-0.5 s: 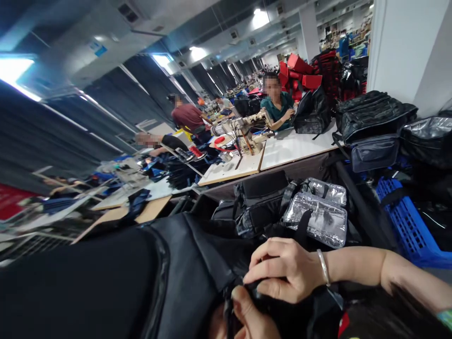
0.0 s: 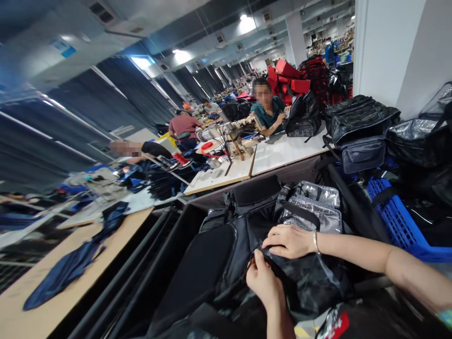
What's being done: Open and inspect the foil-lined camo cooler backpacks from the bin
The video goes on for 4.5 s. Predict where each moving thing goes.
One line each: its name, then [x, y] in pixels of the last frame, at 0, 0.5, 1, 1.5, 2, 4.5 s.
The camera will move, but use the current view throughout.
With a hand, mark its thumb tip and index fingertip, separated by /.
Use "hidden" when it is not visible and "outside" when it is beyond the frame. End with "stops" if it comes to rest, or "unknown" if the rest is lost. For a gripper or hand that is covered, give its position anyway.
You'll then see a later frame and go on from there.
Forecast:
foil-lined camo cooler backpack: [244, 268] [241, 264] [248, 252] [254, 249] [258, 237] [299, 252]
left hand: [257, 247]/[264, 256] [256, 237]/[258, 247] [259, 230]/[261, 243] [273, 233]/[275, 241] [268, 236]/[268, 245] [275, 210]/[271, 210]
right hand: [270, 250]/[263, 246] [270, 235]/[261, 233] [266, 233]/[261, 230] [281, 247]/[272, 234] [367, 107]/[374, 92] [288, 151]/[282, 151]

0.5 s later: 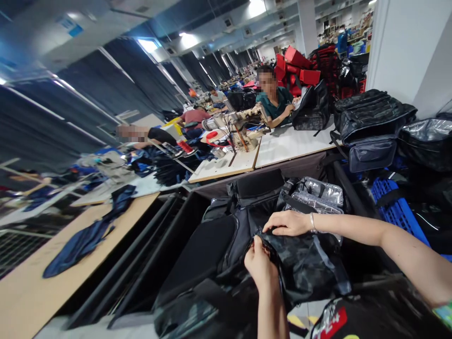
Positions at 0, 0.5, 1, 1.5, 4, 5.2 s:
foil-lined camo cooler backpack: [244, 264] [251, 251] [257, 248] [261, 236] [304, 256] [294, 251]
left hand: [259, 236]/[261, 246] [263, 229]/[264, 242] [277, 233]/[278, 241] [272, 235]/[271, 244] [279, 208]/[276, 208] [267, 223]/[266, 229]
right hand: [274, 235]/[265, 232] [270, 233]/[265, 229] [284, 248]/[276, 233] [389, 104]/[398, 88] [299, 149]/[292, 148] [273, 218]/[272, 220]

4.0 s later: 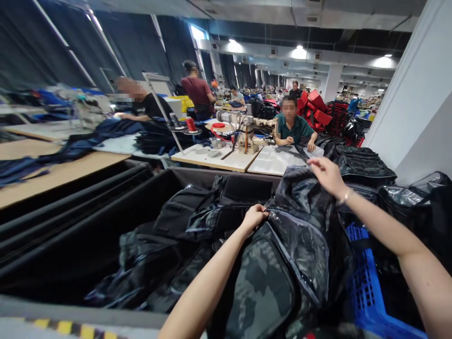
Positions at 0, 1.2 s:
foil-lined camo cooler backpack: [282, 264] [269, 261]
left hand: [270, 215]/[266, 214] [256, 223]/[251, 230]
right hand: [313, 168]/[308, 165] [258, 223]/[257, 225]

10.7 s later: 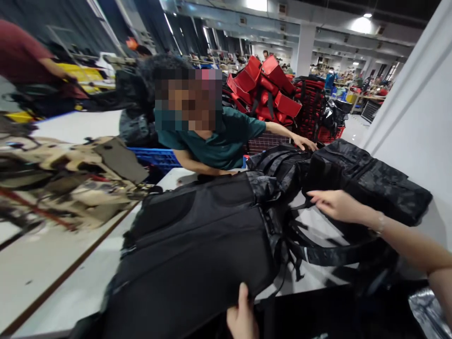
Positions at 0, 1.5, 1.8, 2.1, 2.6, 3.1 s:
foil-lined camo cooler backpack: [198, 245] [297, 247] [282, 286] stops
camo backpack with gray lining: [367, 184] [385, 201] [381, 207] [382, 209] outside outside
left hand: [241, 287]/[240, 285] [277, 254]/[279, 261] [288, 330]/[286, 326] unknown
right hand: [322, 205]/[310, 194] outside [429, 227]/[437, 223] [421, 223]/[430, 230] outside outside

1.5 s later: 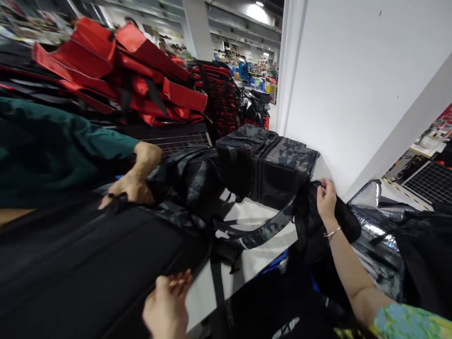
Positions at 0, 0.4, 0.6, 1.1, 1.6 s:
foil-lined camo cooler backpack: [99, 264] outside stops
camo backpack with gray lining: [272, 169] [278, 177] [280, 178] [318, 225] [326, 253]
left hand: [169, 277]/[174, 283] outside unknown
right hand: [320, 187]/[321, 179] [311, 178]/[317, 174] [307, 178]/[314, 180] [324, 140]/[334, 154] [296, 153]/[300, 162]

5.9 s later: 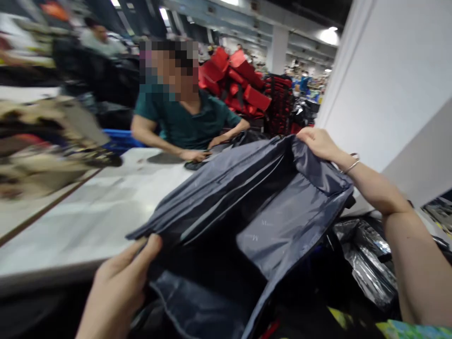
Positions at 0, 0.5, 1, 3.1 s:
right hand: [297, 135]/[298, 144] [66, 215]/[98, 217] unknown

